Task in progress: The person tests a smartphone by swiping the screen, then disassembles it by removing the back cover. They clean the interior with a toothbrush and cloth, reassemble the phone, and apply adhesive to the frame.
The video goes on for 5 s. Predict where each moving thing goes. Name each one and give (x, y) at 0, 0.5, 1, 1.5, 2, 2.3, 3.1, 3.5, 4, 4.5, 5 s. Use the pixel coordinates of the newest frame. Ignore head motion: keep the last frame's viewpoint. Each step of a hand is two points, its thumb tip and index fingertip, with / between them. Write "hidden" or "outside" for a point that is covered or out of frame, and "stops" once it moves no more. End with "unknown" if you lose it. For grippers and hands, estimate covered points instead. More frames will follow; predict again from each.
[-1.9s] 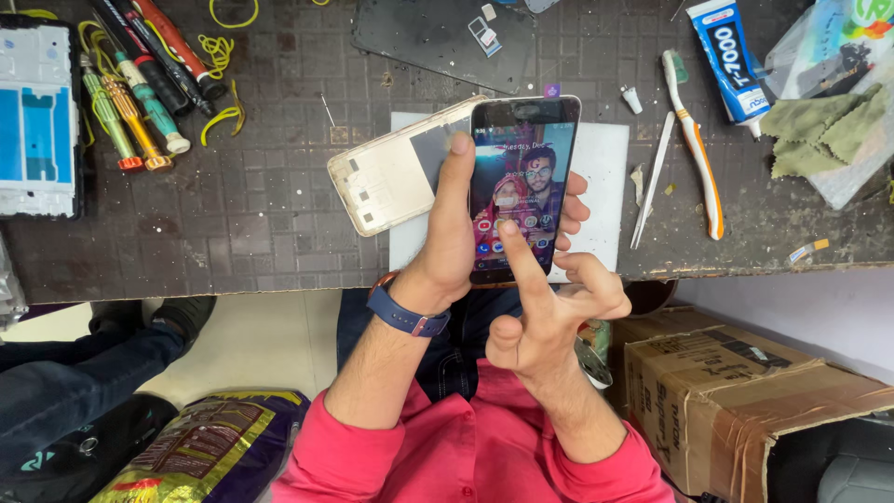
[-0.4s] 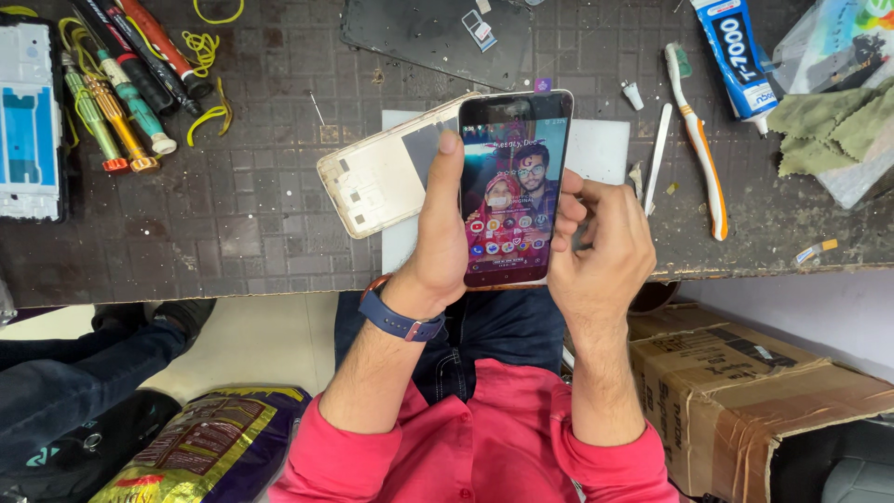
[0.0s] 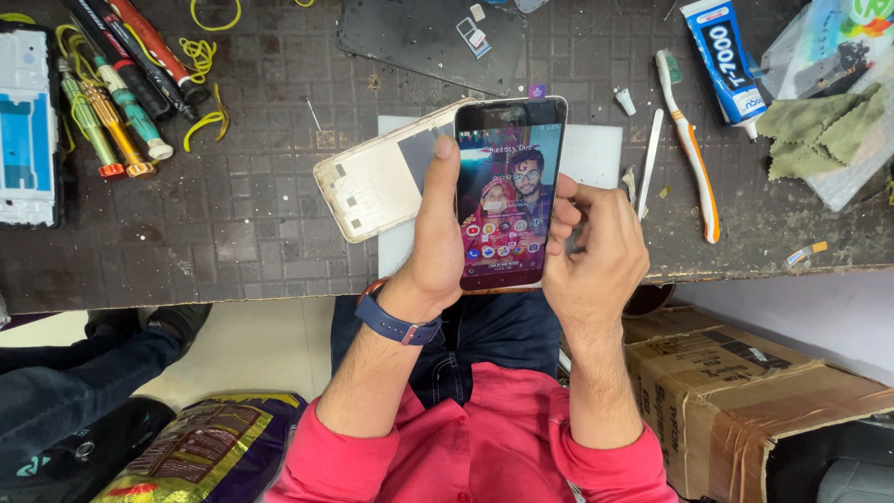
right hand: (556, 223)/(572, 195) (560, 218)/(572, 194) (562, 220)/(572, 194) (559, 221)/(572, 195) (562, 225)/(574, 198) (563, 221)/(574, 199) (564, 223)/(573, 198) (580, 206)/(578, 199) (503, 303)/(508, 241) (492, 307)/(486, 237) (489, 309)/(487, 240)

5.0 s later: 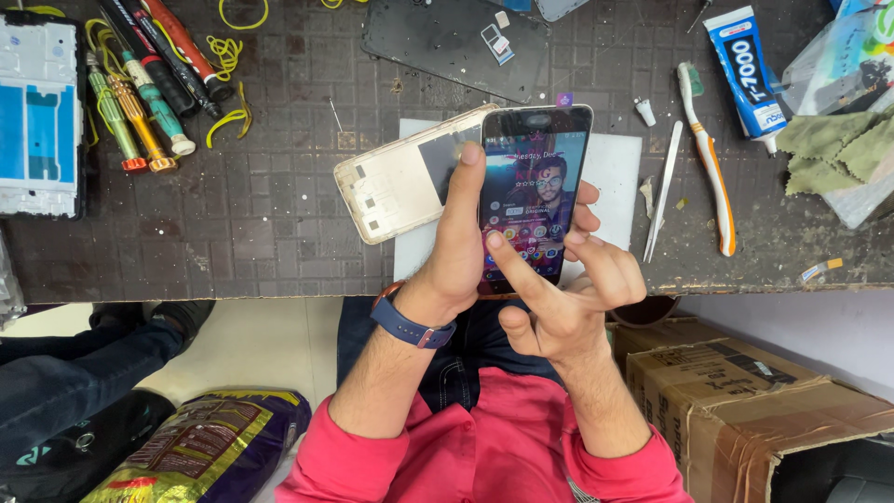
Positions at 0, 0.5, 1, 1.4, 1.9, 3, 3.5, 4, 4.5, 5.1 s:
black-screened smartphone: (531, 200) (528, 198) (527, 199) (529, 200) (533, 200) (518, 194) stops
left hand: (461, 142)/(579, 183) (457, 139)/(576, 180) (457, 145)/(571, 178) (462, 150)/(564, 177) (464, 154)/(568, 176) (443, 140)/(573, 179) stops
right hand: (501, 316)/(500, 246) (500, 317)/(497, 242) (527, 288)/(553, 193) (511, 271)/(552, 157) (494, 271)/(530, 160) (498, 349)/(522, 274) (474, 355)/(494, 282) (472, 353)/(490, 280) (499, 337)/(517, 261) (518, 326)/(538, 245)

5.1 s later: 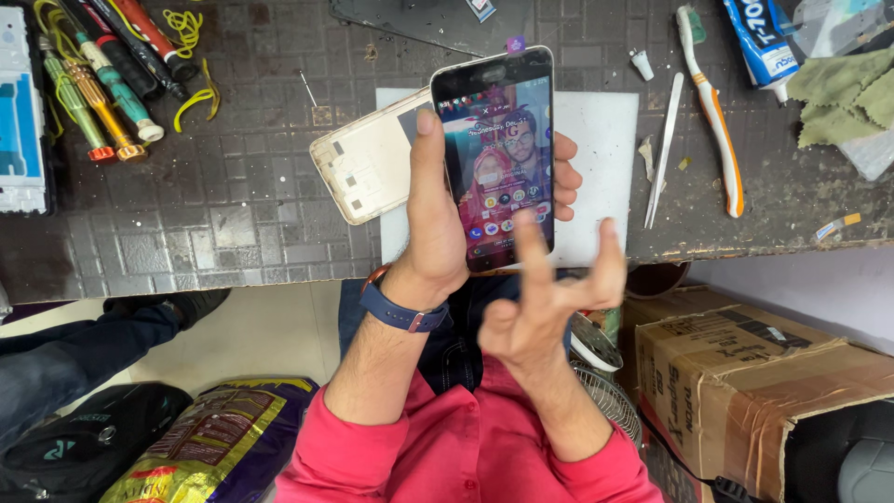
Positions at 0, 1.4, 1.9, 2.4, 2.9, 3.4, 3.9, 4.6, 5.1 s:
left hand: (413, 113)/(557, 152) (412, 120)/(547, 143) (416, 113)/(558, 147) (421, 121)/(532, 130) (429, 118)/(541, 126) (430, 129)/(542, 139) (426, 119)/(550, 154) (412, 119)/(551, 154) (410, 118)/(554, 155)
right hand: (507, 304)/(527, 217) (452, 298)/(465, 196) (490, 262)/(508, 152) (512, 244)/(534, 137) (508, 224)/(533, 116) (470, 212)/(496, 112) (461, 281)/(471, 186) (504, 332)/(499, 256) (548, 318)/(552, 242)

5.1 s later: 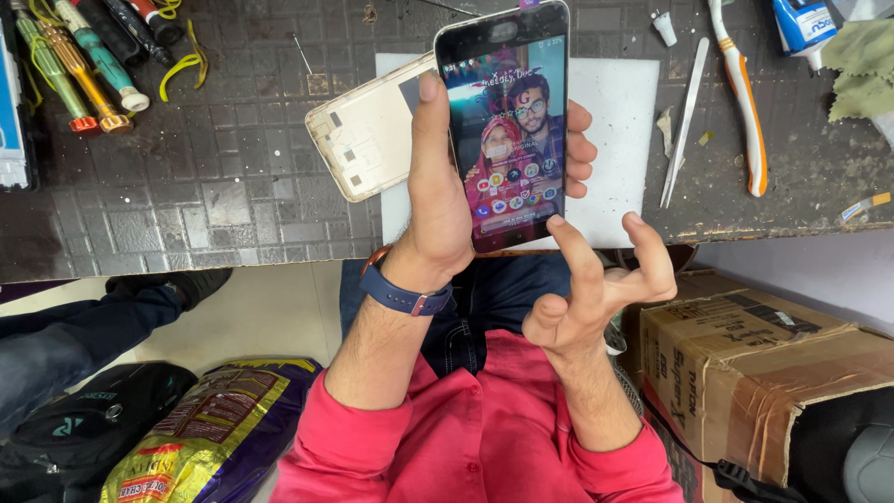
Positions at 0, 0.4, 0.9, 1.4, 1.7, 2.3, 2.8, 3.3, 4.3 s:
black-screened smartphone: (508, 130) (511, 131) (514, 133) (519, 134) (520, 134) (514, 130) (512, 131) (513, 133) (531, 139)
left hand: (414, 80)/(570, 124) (419, 80)/(571, 123) (426, 84)/(572, 125) (431, 82)/(573, 126) (431, 86)/(574, 126) (424, 82)/(573, 123) (421, 82)/(571, 123) (419, 81)/(572, 125) (438, 93)/(572, 103)
right hand: (558, 300)/(563, 220) (552, 301)/(573, 209) (490, 298)/(495, 192) (485, 295)/(490, 190) (485, 300)/(490, 196) (500, 325)/(498, 238) (534, 311)/(538, 226) (566, 300)/(571, 215) (569, 210)/(590, 109)

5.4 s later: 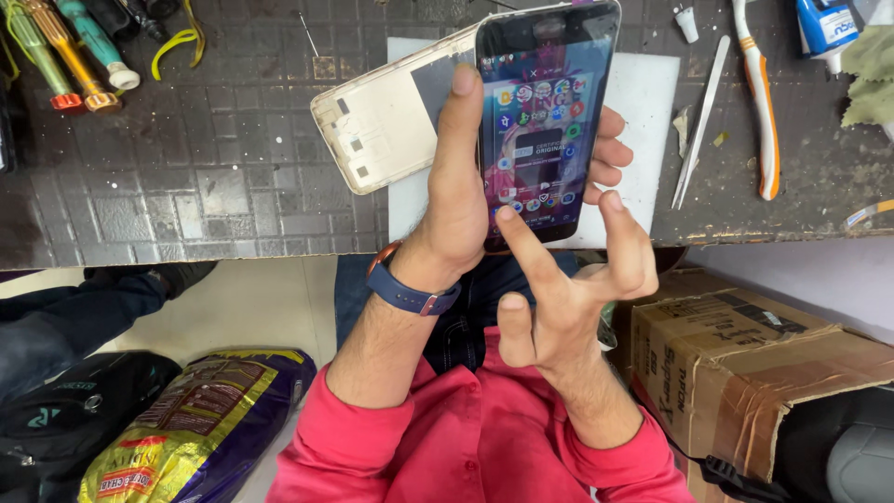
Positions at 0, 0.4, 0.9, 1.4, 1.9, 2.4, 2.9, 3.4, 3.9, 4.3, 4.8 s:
left hand: (452, 72)/(602, 122) (452, 71)/(602, 122) (454, 71)/(603, 122) (449, 67)/(602, 122) (455, 76)/(600, 106) (457, 68)/(588, 101) (458, 77)/(602, 112) (459, 69)/(601, 126) stops
right hand: (510, 292)/(512, 211) (517, 285)/(527, 201) (513, 296)/(520, 221) (514, 282)/(525, 200) (593, 241)/(626, 121) (583, 211)/(580, 111) (600, 216)/(622, 95) (536, 234)/(555, 133) (573, 313)/(575, 226) (520, 307)/(531, 224) (552, 288)/(591, 176)

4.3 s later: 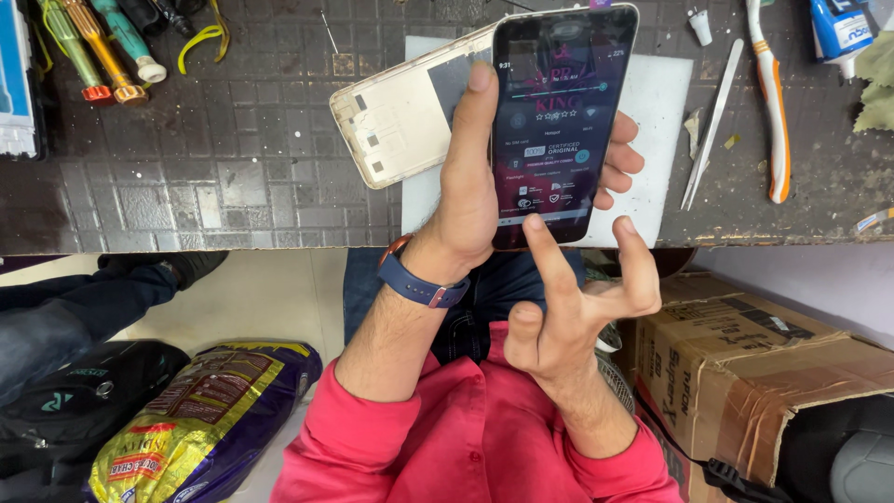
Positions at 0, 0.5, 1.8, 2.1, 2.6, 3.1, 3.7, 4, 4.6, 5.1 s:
left hand: (467, 68)/(616, 131) (470, 73)/(612, 130) (472, 80)/(610, 133) (472, 81)/(604, 103) (470, 87)/(602, 109) (468, 73)/(614, 129) (462, 77)/(600, 138) (472, 74)/(607, 128) (464, 78)/(609, 137) (461, 78)/(601, 122)
right hand: (528, 306)/(540, 224) (561, 286)/(602, 177) (544, 242)/(568, 123) (569, 230)/(601, 114) (553, 228)/(598, 120) (528, 240)/(556, 122) (526, 241)/(548, 131) (509, 249)/(530, 135) (540, 248)/(560, 134) (572, 242)/(585, 133)

